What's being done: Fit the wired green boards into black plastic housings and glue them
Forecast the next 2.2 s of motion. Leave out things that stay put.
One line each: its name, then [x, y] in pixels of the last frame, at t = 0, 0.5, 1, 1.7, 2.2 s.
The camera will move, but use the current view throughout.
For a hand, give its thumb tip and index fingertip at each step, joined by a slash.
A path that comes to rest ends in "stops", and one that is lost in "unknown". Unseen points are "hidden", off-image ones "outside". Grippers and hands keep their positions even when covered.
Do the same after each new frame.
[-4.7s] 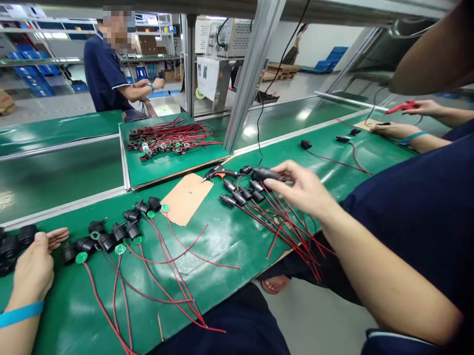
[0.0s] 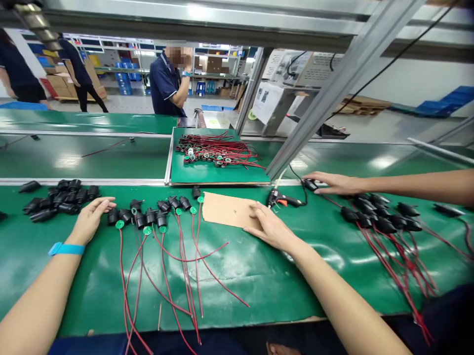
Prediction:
tan cardboard piece: [232, 212] [243, 208] [155, 172] [140, 159] [140, 159]
bunch of black housings with green boards and red wires: [154, 214] [154, 214] [146, 214] [169, 212] [219, 219]
left hand: [110, 200]/[114, 200] [111, 202]/[117, 197] [120, 216]/[120, 196] [158, 235]/[161, 207] [213, 246]/[216, 215]
right hand: [246, 226]/[248, 216] [253, 228]/[252, 230] [163, 183]/[164, 180] [179, 207]/[187, 192] [236, 229]/[238, 214]

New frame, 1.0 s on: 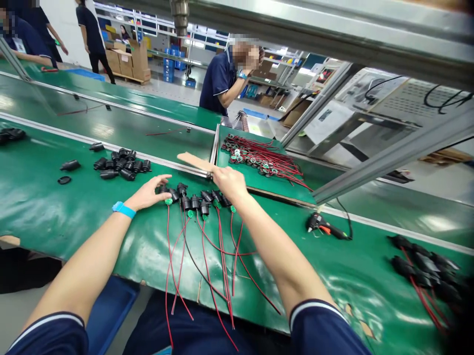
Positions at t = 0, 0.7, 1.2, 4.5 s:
tan cardboard piece: [196, 163] [184, 147] [184, 147] hidden
bunch of black housings with green boards and red wires: [194, 200] [212, 205] [261, 227] [414, 267]
left hand: [173, 195]/[172, 177] [201, 222]/[206, 197] [254, 250]/[259, 221] unknown
right hand: [214, 176]/[214, 173] [222, 203]/[230, 190] [277, 241]/[280, 227] [373, 256]/[377, 245]

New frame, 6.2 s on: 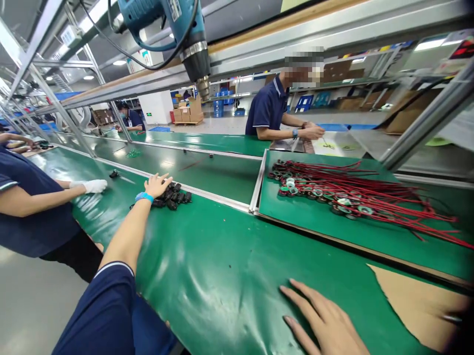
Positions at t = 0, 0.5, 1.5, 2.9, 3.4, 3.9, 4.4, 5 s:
pile of empty black housings: [170, 196] [178, 199] [189, 220] [220, 229] stops
black plastic housing: hidden hidden hidden [258, 273] [261, 290] [258, 265] [282, 305] [283, 317]
green board with coil and red wire: hidden hidden hidden [318, 210] [298, 205] [282, 230] [308, 325] [334, 332]
left hand: [171, 183]/[167, 176] [181, 188]/[181, 183] [187, 200]/[190, 196] [259, 295]/[261, 271] [256, 306]/[267, 289] [249, 259]/[255, 263] [296, 324]/[301, 333] [283, 339]/[287, 311]

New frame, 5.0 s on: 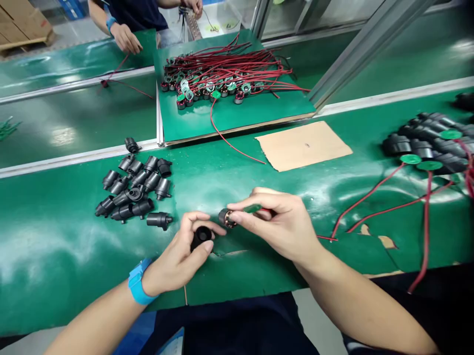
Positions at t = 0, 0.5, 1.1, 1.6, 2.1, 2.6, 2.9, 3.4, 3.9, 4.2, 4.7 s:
black plastic housing: [201, 239] [194, 233] [206, 227] [211, 224] [213, 224] [239, 232] [369, 165] [423, 152] hidden hidden hidden
green board with coil and red wire: [238, 214] [218, 229] [215, 219] [216, 216] [218, 224] hidden hidden hidden hidden hidden hidden
black plastic housing: [159, 220] [159, 220] [159, 220] [159, 220] [159, 220] [159, 220] [170, 220] [187, 219] [172, 207] [164, 216] [171, 231]
green board with coil and red wire: [216, 96] [216, 96] [216, 96] [216, 96] [216, 96] [216, 96] [216, 96] [216, 96] [214, 97] [190, 132] [201, 219]
left hand: [212, 243]/[210, 218] [217, 240]/[204, 222] [213, 239]/[202, 208] [212, 234]/[207, 221] [213, 236]/[212, 221] [217, 243]/[213, 216] unknown
right hand: [227, 216]/[224, 210] [216, 225]/[214, 221] [221, 219]/[212, 219] [219, 230]/[205, 215] [212, 237]/[204, 213] [227, 237]/[226, 224] [358, 165]/[365, 160] [282, 135]/[282, 137] [208, 102]/[217, 99] [184, 141]/[187, 135] [202, 230]/[194, 211]

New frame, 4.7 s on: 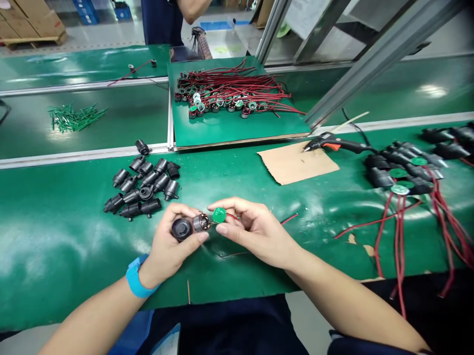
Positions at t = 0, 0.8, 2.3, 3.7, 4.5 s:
black plastic housing: [181, 229] [184, 229] [206, 228] [217, 238] hidden
green board with coil and red wire: [215, 217] [208, 228] [220, 216] [235, 240] hidden
left hand: [206, 232]/[194, 218] [210, 236]/[202, 224] [210, 234]/[214, 216] [221, 250]/[220, 224] [194, 204]/[190, 189]
right hand: [216, 227]/[207, 211] [213, 228]/[211, 226] [223, 220]/[213, 208] [225, 250]/[224, 232] [270, 126]/[268, 123]

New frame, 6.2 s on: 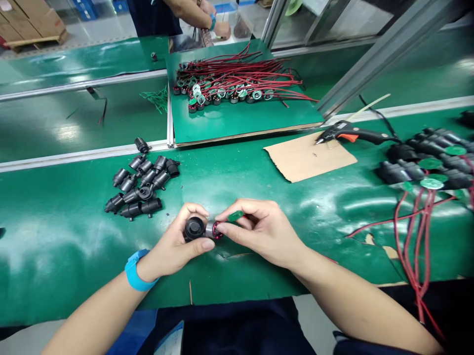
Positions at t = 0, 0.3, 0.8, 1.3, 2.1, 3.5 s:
black plastic housing: [194, 229] [201, 222] [203, 224] [204, 225] [209, 219] hidden
green board with coil and red wire: [216, 230] [225, 213] [220, 211] [217, 217] [220, 220] hidden
left hand: [213, 242]/[209, 218] [207, 228]/[207, 209] [211, 232]/[211, 217] [215, 235]/[210, 218] [204, 229]/[215, 222] [187, 209]/[182, 197]
right hand: [217, 224]/[216, 224] [226, 210]/[227, 212] [219, 218]/[211, 206] [226, 217]/[218, 216] [209, 233]/[206, 211] [262, 96]/[259, 95]

